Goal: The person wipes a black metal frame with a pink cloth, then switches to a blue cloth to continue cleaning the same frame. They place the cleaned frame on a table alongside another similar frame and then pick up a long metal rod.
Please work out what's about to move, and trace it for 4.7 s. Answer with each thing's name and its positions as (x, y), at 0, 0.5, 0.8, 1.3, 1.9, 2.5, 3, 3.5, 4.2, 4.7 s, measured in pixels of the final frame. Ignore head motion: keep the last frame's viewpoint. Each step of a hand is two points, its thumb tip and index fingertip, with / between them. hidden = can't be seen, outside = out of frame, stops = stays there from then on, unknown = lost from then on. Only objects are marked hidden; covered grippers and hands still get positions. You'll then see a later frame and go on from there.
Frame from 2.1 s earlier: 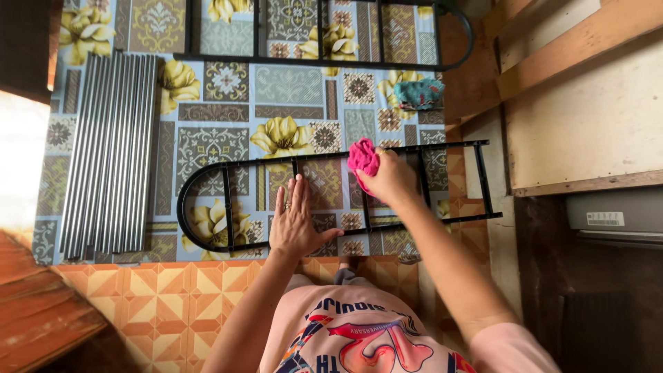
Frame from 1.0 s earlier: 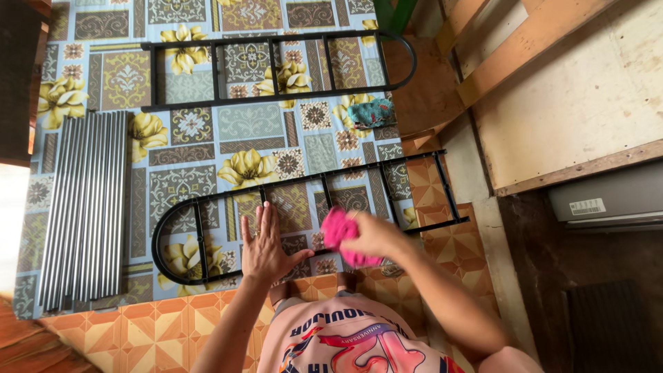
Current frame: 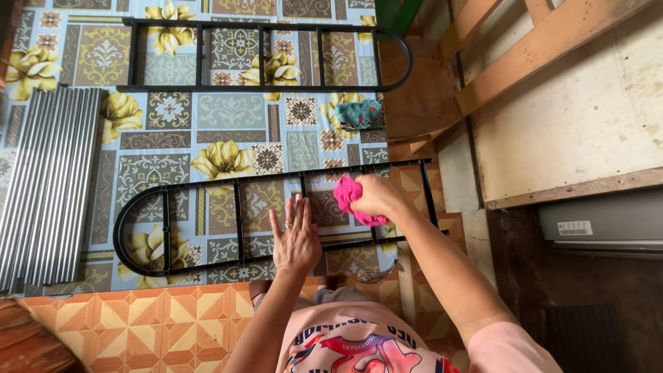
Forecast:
pink cloth: (354, 198) (359, 197) (352, 187) (353, 185) (362, 190) (368, 223) (371, 241) (366, 174) (448, 190) (472, 221)
left hand: (313, 226)/(303, 199) (312, 224)/(304, 198) (312, 225)/(303, 198) (311, 225)/(302, 198) (312, 223)/(304, 197) (312, 225)/(304, 198) (315, 226)/(305, 199) (384, 239)/(346, 195) (386, 237)/(347, 196) (379, 228)/(344, 194)
right hand: (355, 202)/(361, 192) (359, 203)/(363, 188) (354, 201)/(361, 183) (356, 201)/(363, 183) (358, 196)/(365, 182) (368, 237)/(381, 215) (372, 250)/(375, 226) (364, 190)/(373, 167) (439, 195)/(447, 183) (466, 234)/(467, 216)

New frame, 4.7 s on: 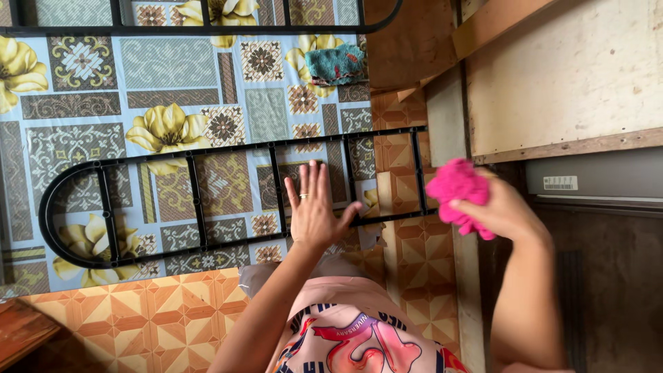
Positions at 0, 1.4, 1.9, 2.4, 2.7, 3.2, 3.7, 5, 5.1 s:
black metal ladder-like frame: (240, 195) (153, 365) outside (139, 352) (147, 341) (146, 344) stops
pink cloth: (459, 194) (188, 103) (159, 119) stops
blue patterned cloth: (336, 64) (336, 64) (333, 77) (328, 176) (354, 178) (317, 176) (317, 180) (309, 177) (310, 173)
left hand: (356, 200)/(317, 163) (114, 318)/(101, 314) (97, 315)/(85, 311) (164, 261)/(155, 257) (179, 261)/(172, 257) (185, 265)/(179, 259) stops
right hand: (450, 205)/(452, 184) (198, 120)/(193, 77) (303, 96)/(308, 75) (282, 195)/(293, 167) (306, 175)/(309, 161) (266, 182)/(260, 170) (271, 177)/(271, 166) (264, 182)/(264, 174) (265, 178)/(266, 169)

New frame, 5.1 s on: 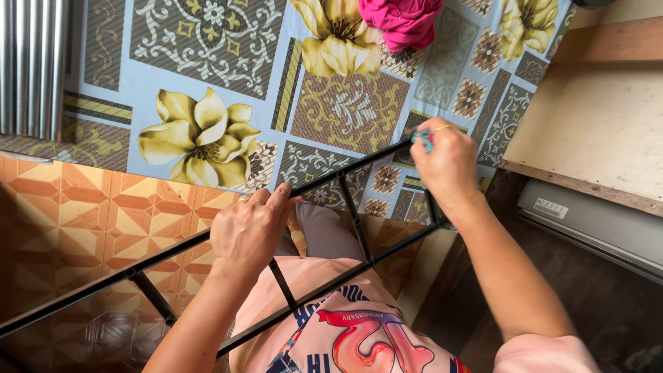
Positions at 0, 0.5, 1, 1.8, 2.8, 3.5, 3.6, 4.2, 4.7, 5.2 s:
black metal ladder-like frame: (238, 283) (243, 284) (241, 286) (307, 209) (300, 209) (374, 285) (396, 263) (356, 197) (393, 296) (317, 189)
blue patterned cloth: (422, 140) (425, 146) (435, 205) (451, 227) (445, 164) (430, 266) (426, 265) (426, 272) (443, 265) (403, 236)
left hand: (295, 203)/(283, 191) (297, 201)/(284, 189) (297, 198)/(284, 189) (381, 147)/(378, 129) (372, 143)/(390, 124) (478, 308)/(504, 276) (477, 326)/(524, 294) (443, 268)/(471, 245) (489, 283)/(517, 256) (409, 132)/(407, 122)
right hand: (418, 138)/(423, 129) (427, 130)/(431, 118) (429, 187)/(437, 176) (476, 223)/(470, 207) (448, 165)/(449, 149) (434, 257)/(425, 244) (430, 254)/(422, 241) (428, 262)/(418, 251) (462, 245)/(439, 221) (422, 203)/(405, 216)

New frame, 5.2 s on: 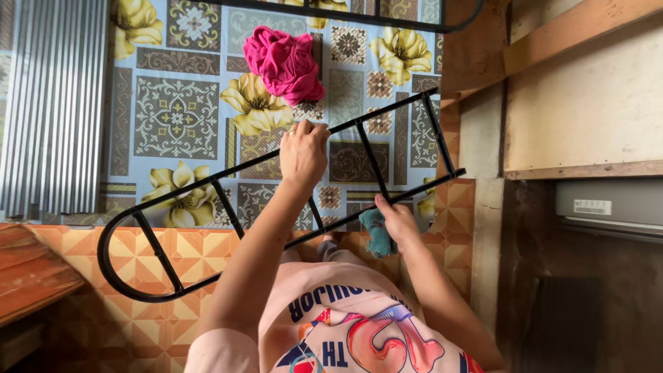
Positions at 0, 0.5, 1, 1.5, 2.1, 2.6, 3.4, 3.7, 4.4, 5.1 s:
black metal ladder-like frame: (280, 199) (274, 203) (272, 201) (266, 197) (276, 199) (274, 198) (262, 197) (271, 198) (293, 191) (321, 183)
blue patterned cloth: (376, 232) (419, 192) (381, 162) (390, 170) (402, 158) (409, 163) (379, 170) (311, 178) (409, 201) (383, 215)
left hand: (327, 135)/(327, 130) (338, 171)/(308, 131) (338, 170)/(306, 130) (337, 169)/(310, 131) (379, 216)/(387, 191) (377, 215)/(387, 195) (151, 243)/(107, 251) (87, 263)/(108, 256) (31, 272)/(74, 253) (155, 223)/(169, 216)
right hand: (378, 197)/(373, 214) (408, 182)/(413, 170) (368, 156)/(377, 146) (375, 165)/(381, 148) (387, 162)/(388, 154) (396, 152)/(399, 152) (379, 168)/(376, 150) (316, 166)/(305, 158) (419, 193)/(404, 188) (383, 214)/(378, 202)

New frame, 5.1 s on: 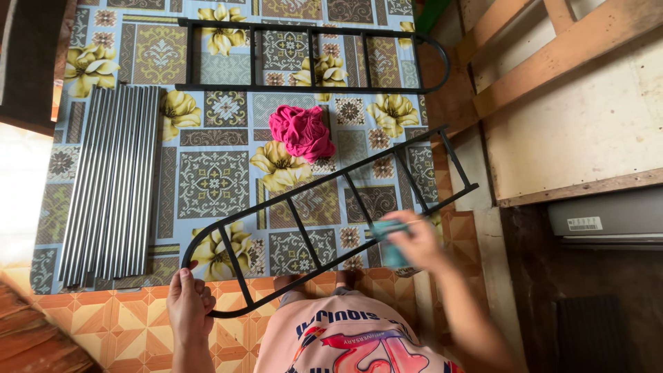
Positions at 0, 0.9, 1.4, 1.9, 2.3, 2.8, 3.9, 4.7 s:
black metal ladder-like frame: (331, 220) (328, 226) (317, 232) (316, 232) (318, 237) (317, 237) (321, 234) (316, 227)
blue patterned cloth: (392, 239) (435, 208) (451, 202) (450, 189) (438, 163) (403, 137) (372, 102) (343, 103)
left hand: (185, 271)/(197, 264) (180, 275)/(192, 268) (180, 281)/(177, 285) (179, 282)/(174, 292) (174, 281)/(170, 291) (170, 279)/(166, 290) (173, 286)/(150, 295) (170, 208)/(160, 200)
right hand: (391, 238)/(385, 228) (428, 213)/(422, 202) (439, 201)/(445, 184) (438, 198)/(437, 185) (425, 170)/(425, 158) (402, 140)/(399, 132) (374, 102)/(378, 89) (302, 102)/(311, 119)

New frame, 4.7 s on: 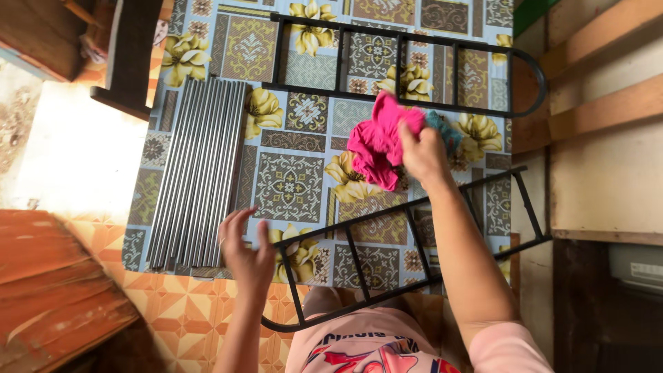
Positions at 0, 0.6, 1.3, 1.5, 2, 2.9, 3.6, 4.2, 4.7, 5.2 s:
black metal ladder-like frame: (402, 68) (402, 68) (402, 68) (402, 68) (402, 68) (402, 68) (402, 68) (462, 49) (471, 72) (421, 116)
pink cloth: (381, 142) (369, 140) (374, 172) (370, 175) (335, 169) (311, 166) (307, 169) (250, 45) (277, 39) (277, 39)
blue patterned cloth: (444, 133) (444, 133) (444, 133) (444, 133) (428, 129) (369, 121) (335, 118) outside outside outside
left hand: (263, 222)/(254, 211) (322, 160)/(345, 147) (378, 147)/(377, 144) (350, 147)/(360, 149) (318, 145)/(312, 155) (339, 188)/(332, 161) (346, 149)/(342, 124) (274, 17)/outside (291, 18)/(272, 4) (351, 174)/(341, 156)
right hand: (402, 127)/(402, 143) (419, 116)/(383, 118) (425, 151)/(390, 155) (418, 147)/(388, 157) (419, 151)/(433, 120) (371, 133)/(369, 112) (390, 108)/(401, 88) (446, 85)/(454, 80) (462, 114)/(468, 106) (433, 154)/(436, 142)

